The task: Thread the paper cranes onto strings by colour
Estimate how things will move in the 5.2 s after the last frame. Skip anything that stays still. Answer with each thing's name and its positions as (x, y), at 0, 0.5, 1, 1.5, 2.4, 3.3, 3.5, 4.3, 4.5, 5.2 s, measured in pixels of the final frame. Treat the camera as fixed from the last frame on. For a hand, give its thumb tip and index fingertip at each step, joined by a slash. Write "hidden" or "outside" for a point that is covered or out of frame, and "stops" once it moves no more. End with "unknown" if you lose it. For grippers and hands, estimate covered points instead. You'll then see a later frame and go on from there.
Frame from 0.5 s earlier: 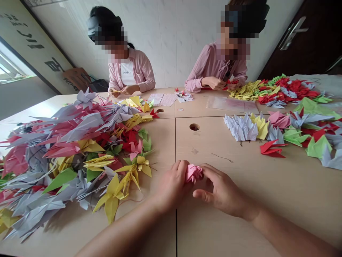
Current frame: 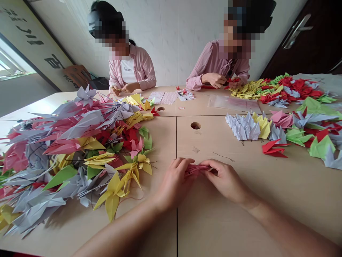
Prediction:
bundle of pink paper cranes: (196, 171) (196, 173) (196, 173) (202, 167) (206, 164) (205, 167) (205, 165) (198, 173) stops
left hand: (197, 176)/(195, 163) (198, 177)/(196, 163) (194, 175)/(198, 170) (204, 176)/(194, 167) (197, 167)/(196, 167) (189, 158)/(186, 163) (180, 153)/(176, 147) (196, 180)/(199, 169) (195, 180)/(200, 171) (197, 180)/(202, 171)
right hand: (203, 170)/(198, 170) (202, 174)/(193, 172) (202, 173)/(194, 175) (199, 169)/(194, 167) (203, 163)/(201, 165) (203, 167)/(203, 170) (203, 167)/(200, 166) (197, 174)/(198, 178) (197, 175)/(199, 179) (197, 176)/(194, 176)

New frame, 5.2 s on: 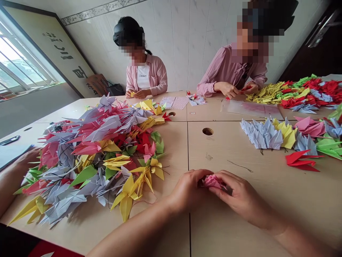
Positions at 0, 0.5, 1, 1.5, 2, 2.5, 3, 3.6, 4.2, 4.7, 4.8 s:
bundle of pink paper cranes: (213, 182) (206, 172) (208, 179) (208, 180) (208, 181) (208, 181) (210, 180) (210, 187) stops
left hand: (211, 189)/(217, 179) (218, 185)/(215, 178) (205, 183)/(208, 169) (203, 184)/(210, 178) (202, 185)/(208, 178) (202, 186)/(207, 181) (210, 185)/(208, 184) (212, 193)/(210, 193) (217, 194)/(212, 195) (220, 196)/(219, 198) (218, 196)/(214, 197)
right hand: (212, 184)/(209, 184) (211, 182)/(211, 180) (218, 182)/(215, 181) (208, 191)/(209, 164) (207, 194)/(209, 164) (206, 193)/(209, 163) (216, 183)/(216, 184) (216, 186)/(219, 191) (220, 188)/(217, 190) (222, 182)/(222, 196) (220, 191)/(217, 194)

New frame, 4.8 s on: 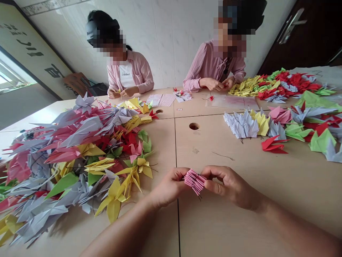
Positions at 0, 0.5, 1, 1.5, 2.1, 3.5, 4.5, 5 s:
bundle of pink paper cranes: (195, 181) (195, 183) (196, 183) (196, 182) (190, 169) (190, 175) (195, 177) (193, 176)
left hand: (201, 187)/(198, 189) (202, 186)/(197, 191) (203, 187)/(205, 189) (198, 185)/(196, 190) (185, 175)/(187, 177) (185, 179)/(188, 176) (192, 179)/(193, 180) (188, 179)/(190, 180)
right hand: (202, 182)/(200, 186) (201, 183)/(202, 189) (200, 191)/(200, 189) (199, 192)/(200, 188) (197, 176)/(193, 159) unknown

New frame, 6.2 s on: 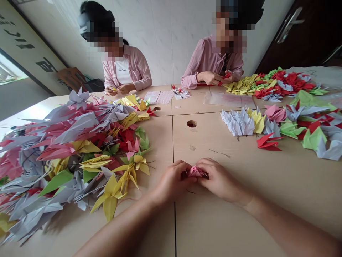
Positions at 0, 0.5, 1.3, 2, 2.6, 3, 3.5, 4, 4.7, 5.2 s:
bundle of pink paper cranes: (196, 172) (196, 174) (201, 161) (202, 176) (203, 175) (204, 174) (203, 175) stops
left hand: (194, 179)/(193, 177) (191, 178)/(190, 180) (197, 175)/(192, 172) (202, 184)/(197, 181) (197, 177)/(198, 181) (193, 172)/(198, 182) (193, 173)/(200, 180) (192, 173)/(200, 180) (194, 173)/(201, 179) (196, 173)/(202, 180)
right hand: (197, 175)/(197, 179) (194, 174)/(199, 179) (196, 169)/(192, 170) (204, 163)/(206, 171) (203, 161)/(204, 171) (203, 161)/(204, 172) (201, 161)/(203, 172) stops

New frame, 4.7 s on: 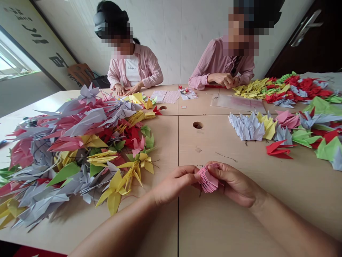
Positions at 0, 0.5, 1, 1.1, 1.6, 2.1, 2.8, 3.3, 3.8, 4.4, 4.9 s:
bundle of pink paper cranes: (208, 179) (208, 179) (207, 180) (206, 176) (200, 173) (196, 171) (195, 172) (201, 170) (200, 175) (198, 172) (202, 168)
left hand: (202, 175)/(208, 182) (204, 176)/(209, 183) (202, 177)/(207, 184) (207, 178)/(206, 182) (197, 175)/(197, 172) (201, 179)/(191, 159) (196, 178)/(191, 161) (204, 172)/(202, 166) (200, 170)/(197, 168) (199, 170)/(197, 168) (196, 162)/(196, 162)
right hand: (207, 165)/(209, 173) (207, 166)/(211, 175) (207, 165)/(208, 173) (207, 164)/(207, 172) (204, 174)/(200, 176) (204, 173)/(196, 173) (204, 173)/(200, 179) (200, 172)/(200, 178) (205, 170)/(198, 164) (209, 166)/(210, 173) (211, 160)/(204, 158)

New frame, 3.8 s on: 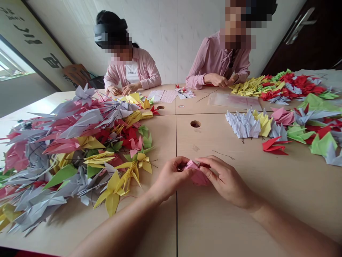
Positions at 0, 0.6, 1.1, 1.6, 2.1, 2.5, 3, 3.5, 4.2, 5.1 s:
bundle of pink paper cranes: (197, 173) (195, 171) (199, 167) (202, 171) (200, 170) (200, 163) (198, 163) (196, 163) (193, 161) (194, 160)
left hand: (197, 168)/(194, 167) (197, 168)/(194, 167) (193, 161)/(193, 161) (199, 171)/(195, 171) (197, 170)/(196, 168) (195, 168)/(197, 166) stops
right hand: (202, 168)/(195, 163) (206, 164)/(207, 171) (207, 158)/(201, 156) (203, 170)/(205, 177) (206, 158)/(203, 167) (201, 175)/(193, 165) (201, 167)/(197, 169) (201, 165)/(202, 168) (202, 163)/(194, 166) (199, 168)/(192, 161)

